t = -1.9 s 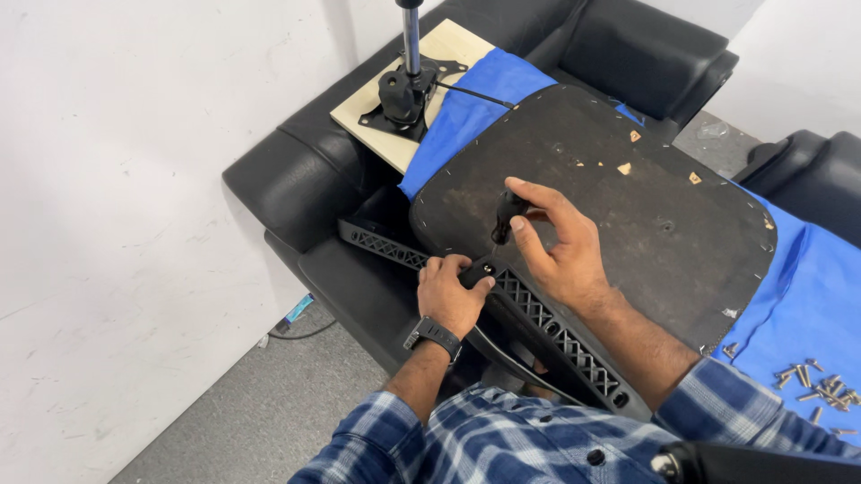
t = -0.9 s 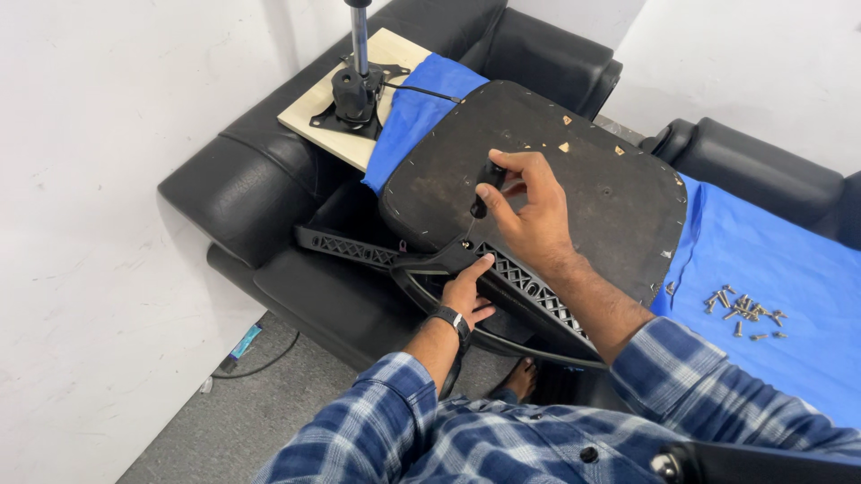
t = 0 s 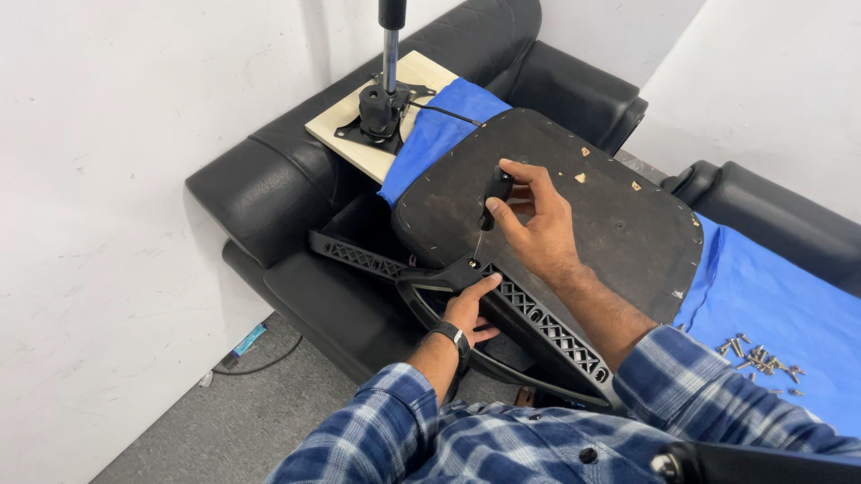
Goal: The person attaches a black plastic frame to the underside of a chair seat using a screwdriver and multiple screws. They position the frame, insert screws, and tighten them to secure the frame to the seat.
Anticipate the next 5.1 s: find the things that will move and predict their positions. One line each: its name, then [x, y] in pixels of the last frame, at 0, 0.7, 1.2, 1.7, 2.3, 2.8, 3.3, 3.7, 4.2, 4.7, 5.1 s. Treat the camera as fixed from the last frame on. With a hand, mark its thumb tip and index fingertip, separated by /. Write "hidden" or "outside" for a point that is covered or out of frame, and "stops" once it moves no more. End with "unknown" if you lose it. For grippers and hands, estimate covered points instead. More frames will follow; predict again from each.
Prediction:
metal screw: [475, 263] [476, 263] [475, 262] [477, 263] [478, 263] [478, 264] [473, 262] [486, 254] [496, 250] [506, 247] [498, 257]
left hand: [495, 277]/[494, 290] [497, 277]/[495, 288] [496, 277]/[494, 290] [497, 277]/[496, 291] [498, 277]/[495, 292] [499, 278]/[498, 291] [494, 276]/[481, 284] [492, 271]/[472, 288] [484, 266]/[476, 286] stops
right hand: [491, 204]/[502, 167] [490, 226]/[491, 192] [508, 198]/[523, 177] [509, 212]/[522, 180] [516, 210]/[530, 175] [514, 208]/[517, 175] [513, 203]/[516, 176] [497, 209]/[495, 179] [480, 214]/[477, 187] [488, 208]/[494, 185] [499, 198]/[510, 176]

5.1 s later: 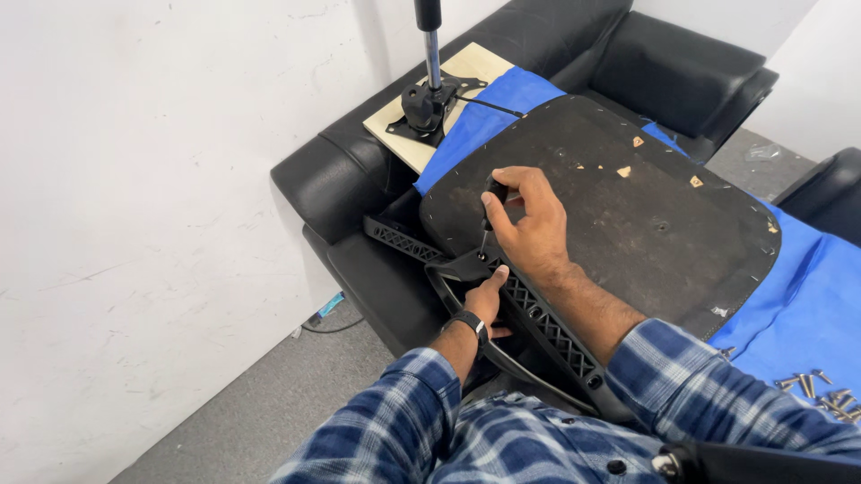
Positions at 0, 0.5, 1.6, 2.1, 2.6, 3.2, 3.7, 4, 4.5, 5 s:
black-handled screwdriver: [491, 211] [480, 215] [468, 208] [486, 220] [480, 219] [479, 217] [483, 217] [483, 222] stops
right hand: [486, 198]/[497, 175] [477, 197]/[490, 172] [465, 195]/[479, 167] [495, 204]/[509, 173] [482, 207]/[497, 178] [477, 202]/[493, 178] [490, 204]/[501, 171] [485, 208]/[501, 179] [482, 206]/[489, 178] [487, 205]/[499, 181]

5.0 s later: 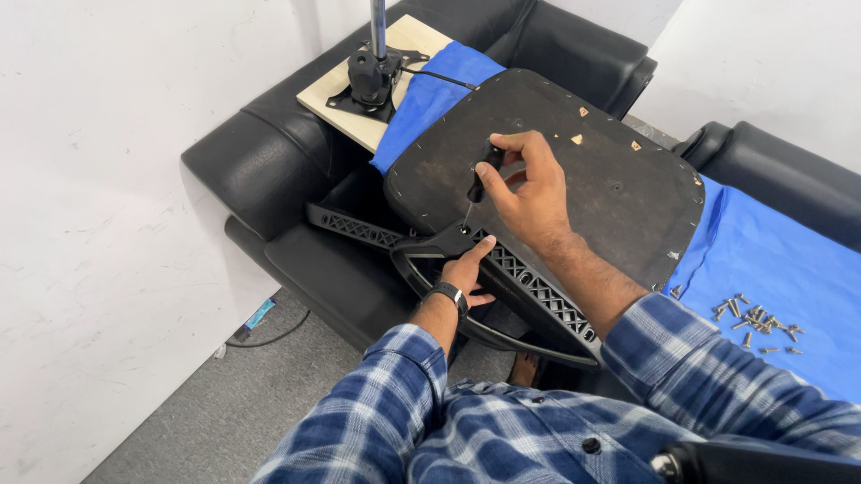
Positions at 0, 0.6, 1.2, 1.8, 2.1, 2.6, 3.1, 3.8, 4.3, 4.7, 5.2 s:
black-handled screwdriver: [478, 187] [480, 187] [474, 182] [475, 184] [471, 185] [481, 181] [638, 292] [724, 375] [739, 367] [766, 365] [737, 334]
metal screw: hidden hidden hidden hidden hidden hidden hidden hidden hidden [742, 315] [716, 282]
left hand: [492, 239]/[488, 258] [493, 238]/[487, 257] [494, 236]/[483, 255] [507, 236]/[460, 266] [505, 234]/[462, 263] [507, 232]/[462, 264] [555, 311]/[544, 323] [717, 338]/[698, 329] [704, 331]/[697, 324] [726, 317]/[715, 327] [697, 277]/[688, 286]
right hand: [483, 168]/[495, 143] [479, 171]/[497, 143] [472, 182]/[486, 143] [466, 179]/[488, 146] [471, 179]/[485, 149] [479, 173]/[505, 135] [683, 252]/[686, 253] [721, 337]/[725, 339] [726, 334]/[743, 331] [748, 322]/[755, 327] [718, 291]/[711, 287]

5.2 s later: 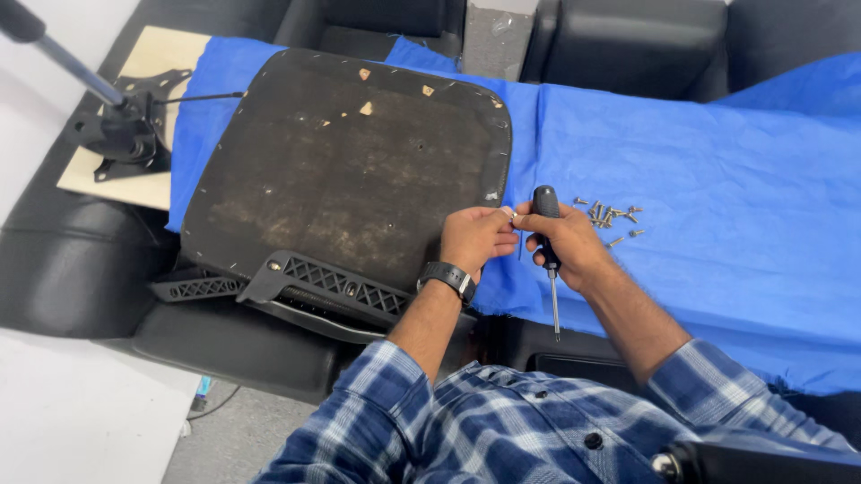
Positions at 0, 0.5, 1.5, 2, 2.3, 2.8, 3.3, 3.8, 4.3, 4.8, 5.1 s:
black-handled screwdriver: [550, 253] [442, 287] [381, 272] [375, 257] [371, 264] [366, 263] [318, 240] [306, 246] [305, 251] [303, 257] [302, 259]
metal screw: [511, 214] [387, 265] [317, 280] [318, 281] [318, 287] [314, 291] [314, 291] [325, 288] [306, 308] stops
left hand: [505, 208]/[507, 215] [387, 257]/[399, 254] [359, 284]/[353, 303] [356, 285]/[359, 279] [354, 289]/[356, 281] [359, 288]/[361, 288] [336, 293]/[307, 291] [334, 288]/[332, 275] stops
right hand: [520, 219]/[519, 213] [404, 262]/[403, 257] [338, 264]/[340, 265] [333, 267]/[336, 268] [330, 275]/[332, 272] [326, 250]/[329, 224] [305, 223]/[310, 167] [298, 235]/[301, 174] [297, 239]/[292, 180] [295, 244]/[286, 188] [294, 248]/[284, 192]

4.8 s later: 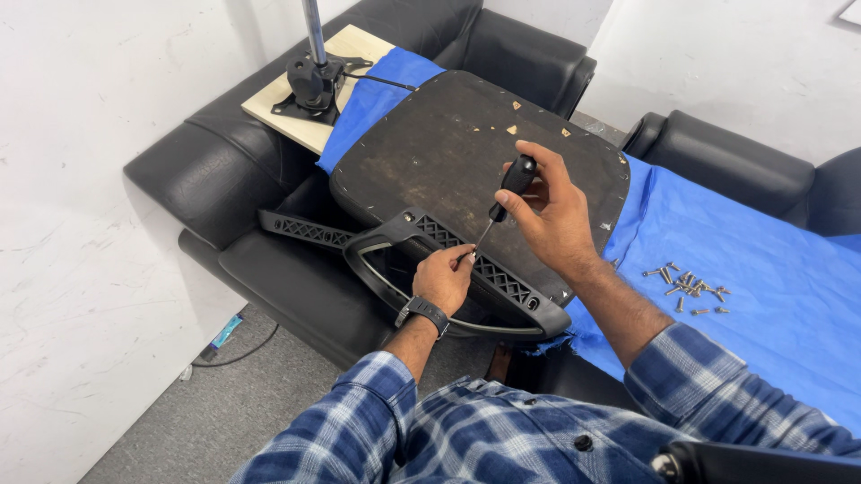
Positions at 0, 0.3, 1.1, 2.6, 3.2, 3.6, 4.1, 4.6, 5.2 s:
black-handled screwdriver: [502, 206] [501, 207] [487, 213] stops
left hand: [472, 259]/[472, 250] [474, 259]/[472, 250] [500, 267]/[481, 287] [502, 263]/[475, 284] [501, 263]/[467, 285] stops
right hand: [501, 194]/[519, 147] [499, 196]/[516, 149] [481, 201]/[496, 166] [492, 191]/[494, 160] [493, 191]/[501, 165] [490, 187]/[500, 166] [492, 192]/[501, 167] stops

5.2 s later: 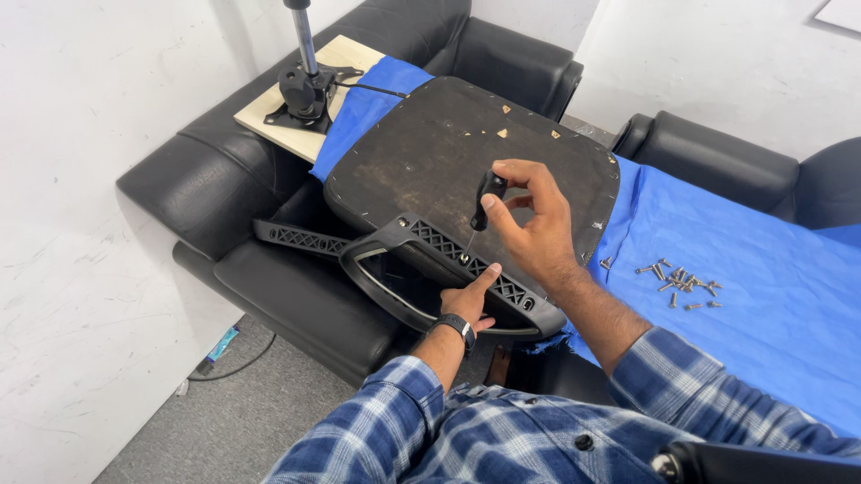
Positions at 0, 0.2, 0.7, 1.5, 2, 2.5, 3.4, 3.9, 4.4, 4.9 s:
left hand: [497, 265]/[463, 289] [498, 266]/[464, 290] [495, 274]/[466, 289] [498, 272]/[475, 281] [498, 269]/[463, 288] [526, 336]/[532, 280] [523, 329]/[528, 289] stops

